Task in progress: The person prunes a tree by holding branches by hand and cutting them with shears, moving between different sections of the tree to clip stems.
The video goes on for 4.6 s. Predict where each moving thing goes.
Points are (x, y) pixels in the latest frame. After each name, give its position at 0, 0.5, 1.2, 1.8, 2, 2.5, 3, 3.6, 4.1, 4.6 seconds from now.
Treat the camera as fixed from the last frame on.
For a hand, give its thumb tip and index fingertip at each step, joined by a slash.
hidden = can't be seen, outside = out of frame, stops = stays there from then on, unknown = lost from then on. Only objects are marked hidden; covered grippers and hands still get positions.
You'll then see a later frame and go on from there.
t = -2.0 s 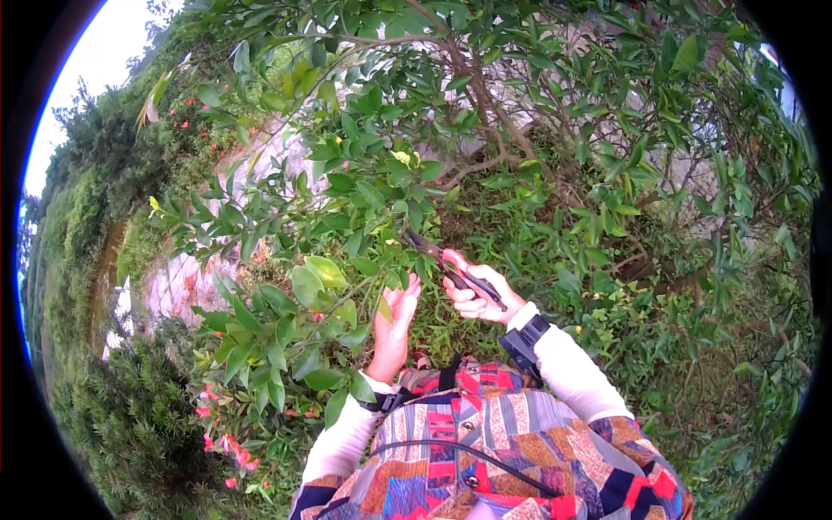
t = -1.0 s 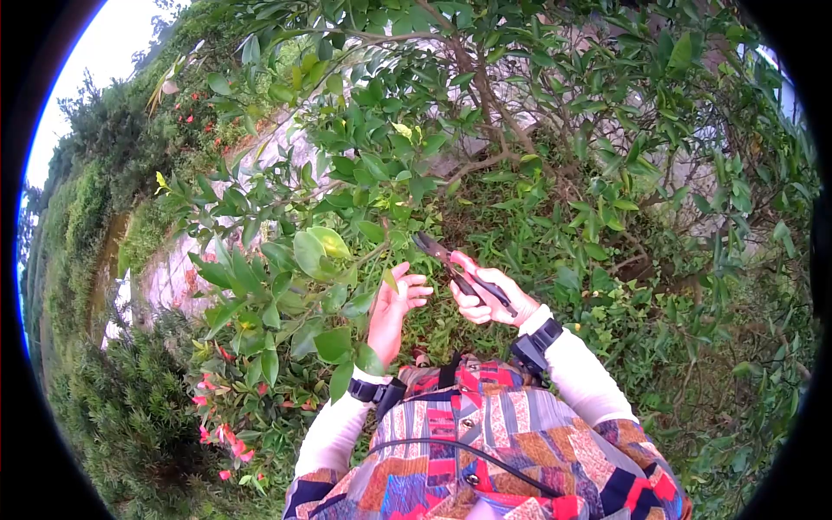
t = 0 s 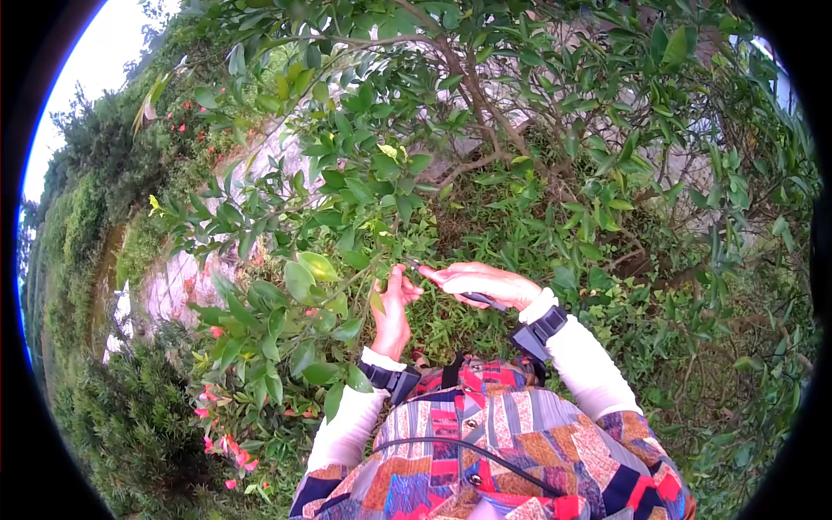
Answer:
red and black pruning shears: (445, 281) (446, 286) (443, 285) (441, 293) (456, 293) (440, 275) (424, 269) (419, 271) stops
leafy tree branch: (309, 309) (311, 312) (315, 326) (304, 304) (304, 304) (304, 304) (288, 302) (286, 308) (277, 302) (283, 307)
left hand: (393, 265)/(402, 264) (394, 268)/(402, 268) (401, 272)/(408, 273) (424, 290)/(425, 284) (419, 298)/(406, 287) (398, 301)/(368, 276) (353, 290)/(378, 270) (351, 295)/(376, 282) (372, 293)/(361, 269) (357, 290)/(359, 270)
right hand: (447, 279)/(448, 291) (452, 297)/(455, 297) (442, 287)/(449, 290) (443, 290)/(436, 303) (456, 293)/(446, 297) (449, 307)/(460, 273) (430, 302)/(446, 263) (430, 299)/(442, 271) (426, 297)/(434, 264) (425, 295)/(432, 268)

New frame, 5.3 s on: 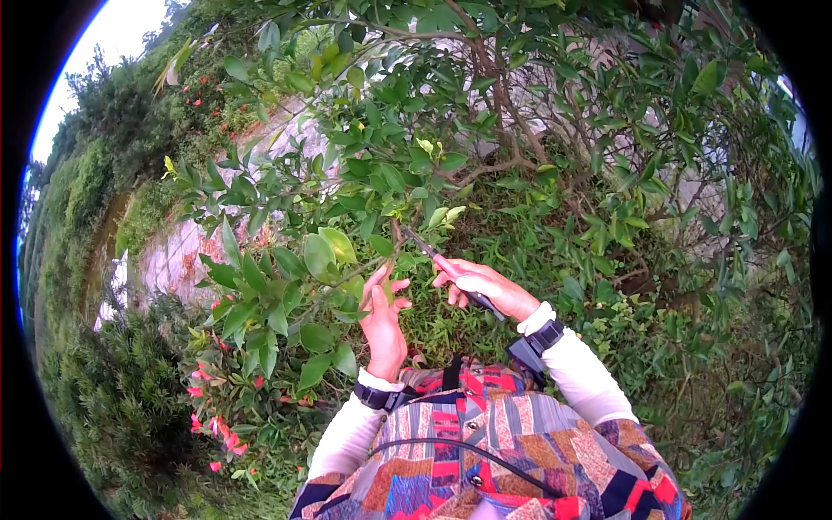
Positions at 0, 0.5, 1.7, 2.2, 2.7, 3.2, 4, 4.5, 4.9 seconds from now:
red and black pruning shears: (449, 269) (441, 272) (456, 279) (461, 283) (448, 278) (440, 272) (442, 268) (454, 269) (457, 270)
left hand: (373, 283)/(382, 265) (374, 284)/(382, 266) (374, 274)/(381, 255) (376, 279)/(382, 260) (377, 278)/(392, 258) (381, 279)/(392, 261) (377, 279)/(393, 262) (380, 276)/(391, 261) (386, 275)/(399, 258)
right hand: (457, 273)/(437, 259) (447, 290)/(434, 261) (460, 309)/(466, 271) (465, 311)/(464, 279) (452, 307)/(459, 270) (445, 300)/(449, 266) (448, 282)/(442, 265) (465, 282)/(451, 276) (464, 305)/(468, 272)

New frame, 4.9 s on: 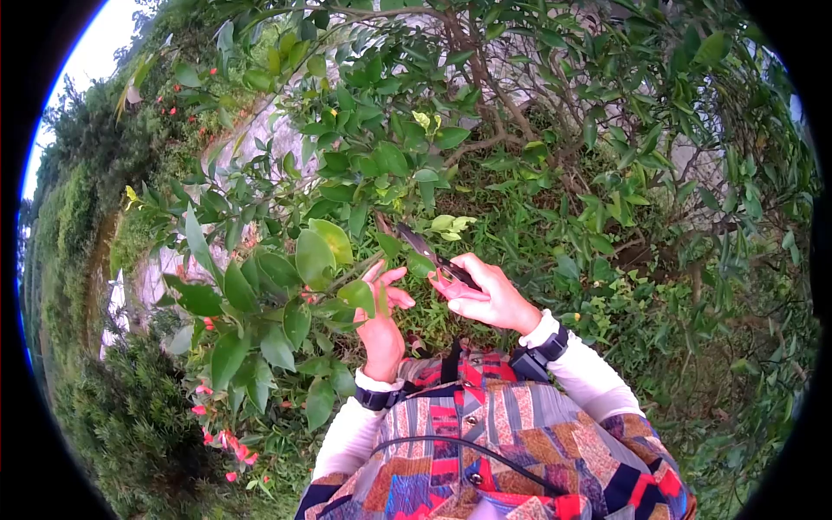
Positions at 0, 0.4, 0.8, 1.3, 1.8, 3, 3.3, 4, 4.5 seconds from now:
red and black pruning shears: (441, 266) (420, 256) (412, 295) (448, 285) (446, 302) (449, 292) (434, 290) (421, 285) (427, 285)
leafy tree branch: (302, 299) (290, 299) (279, 298) (302, 304) (302, 304) (302, 304) (302, 304) (300, 293) (305, 297)
left hand: (365, 280)/(378, 258) (357, 282)/(368, 262) (345, 277)/(357, 258) (370, 288)/(388, 271) (439, 298)/(452, 279) (419, 296)/(423, 275) (379, 303)/(376, 278) (382, 297)/(377, 266) (385, 297)/(380, 267)
right hand: (450, 304)/(453, 267) (430, 287)/(432, 250) (437, 342)/(424, 288) (470, 284)/(433, 290) (456, 329)/(447, 287) (468, 321)/(466, 264) (455, 316)/(452, 263) (445, 308)/(442, 260) (451, 307)/(448, 265)

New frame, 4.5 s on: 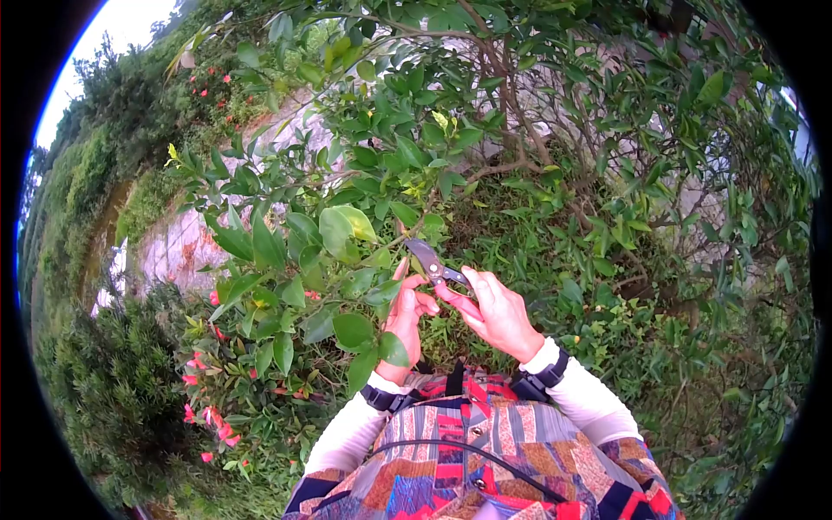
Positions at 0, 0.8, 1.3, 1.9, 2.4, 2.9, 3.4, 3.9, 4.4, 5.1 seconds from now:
red and black pruning shears: (446, 281) (445, 281) (441, 283) (451, 287) (434, 299) (418, 296) (416, 295) (427, 296) (425, 289) (458, 274)
leafy tree branch: (330, 273) (331, 273) (328, 277) (332, 285) (326, 283) (323, 291) (324, 293) (321, 290) (319, 291) (329, 287)
left hand: (406, 285)/(403, 259) (399, 285)/(401, 260) (404, 284)/(396, 260) (388, 283)/(397, 262) (380, 280)/(387, 261) (388, 288)/(392, 272) (392, 290)/(392, 274) (380, 286)/(387, 265) (383, 288)/(386, 269) (384, 313)/(394, 307)
right hand: (464, 306)/(468, 264) (455, 317)/(464, 267) (448, 316)/(455, 273) (464, 319)/(456, 290) (449, 333)/(451, 283) (440, 330)/(438, 281) (440, 328)/(435, 285) (449, 336)/(435, 295) (438, 331)/(439, 277) (464, 312)/(472, 266)

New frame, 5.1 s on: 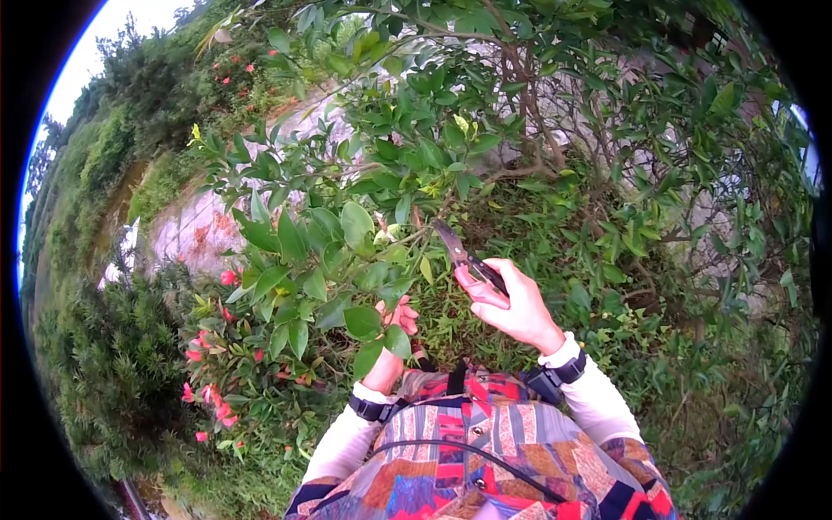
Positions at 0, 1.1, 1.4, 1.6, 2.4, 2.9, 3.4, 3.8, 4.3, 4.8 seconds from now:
red and black pruning shears: (472, 266) (473, 249) (470, 240) (464, 238) (477, 247) (471, 266) (479, 248) (485, 239) (472, 234) (467, 244)
leafy tree branch: (345, 269) (344, 258) (344, 258) (344, 258) (344, 258) (349, 258) (342, 258) (336, 257) (347, 275) (344, 287)
left hand: (395, 302)/(406, 296) (426, 293)/(436, 278) (428, 305)/(439, 297) (431, 305)/(441, 298) (424, 279)/(425, 258) (431, 266)/(416, 240) (408, 255)/(421, 236) (395, 250)/(419, 242) (408, 262)/(424, 255) (403, 270)/(419, 264)
right hand: (475, 304)/(486, 260) (467, 276)/(484, 251) (462, 262)/(480, 240) (457, 259)/(473, 240) (471, 267)/(481, 249) (468, 292)/(480, 267) (490, 277)/(500, 244) (500, 265)/(507, 232) (486, 256)/(499, 231) (480, 262)/(486, 240)

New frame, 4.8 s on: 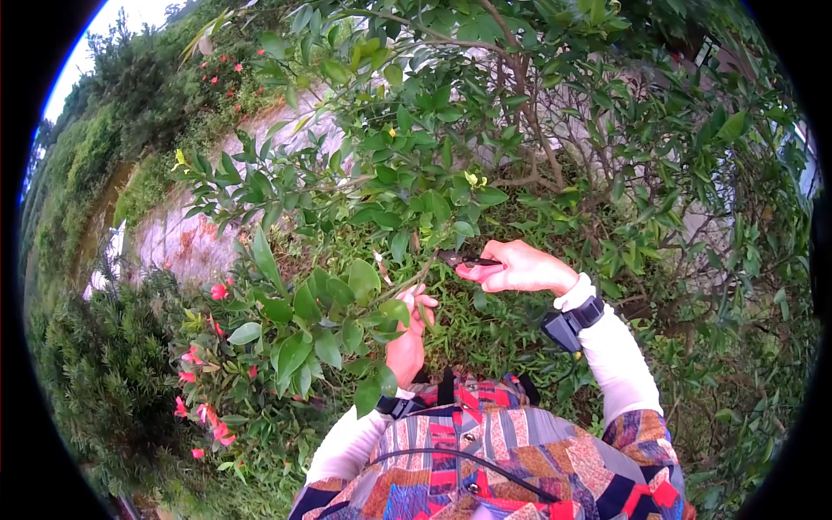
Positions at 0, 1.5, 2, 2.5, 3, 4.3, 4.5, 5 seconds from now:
red and black pruning shears: (471, 264) (480, 239) (480, 224) (474, 243) (472, 240) (478, 239) (470, 239) (463, 237)
leafy tree branch: (351, 317) (321, 288) (327, 284) (328, 288) (329, 295) (323, 292) (324, 294) (317, 296)
left hand: (406, 291)/(421, 284) (376, 274)/(395, 268) (383, 271)/(399, 264) (386, 273)/(401, 266) (385, 277)/(405, 272) (379, 278)/(397, 280) stops
right hand: (486, 283)/(489, 259) (490, 266)/(501, 240) (484, 238)/(483, 221) (479, 267)/(489, 241) (478, 261)/(490, 236) (482, 264)/(493, 242) (473, 261)/(487, 236) (469, 255)/(479, 236)

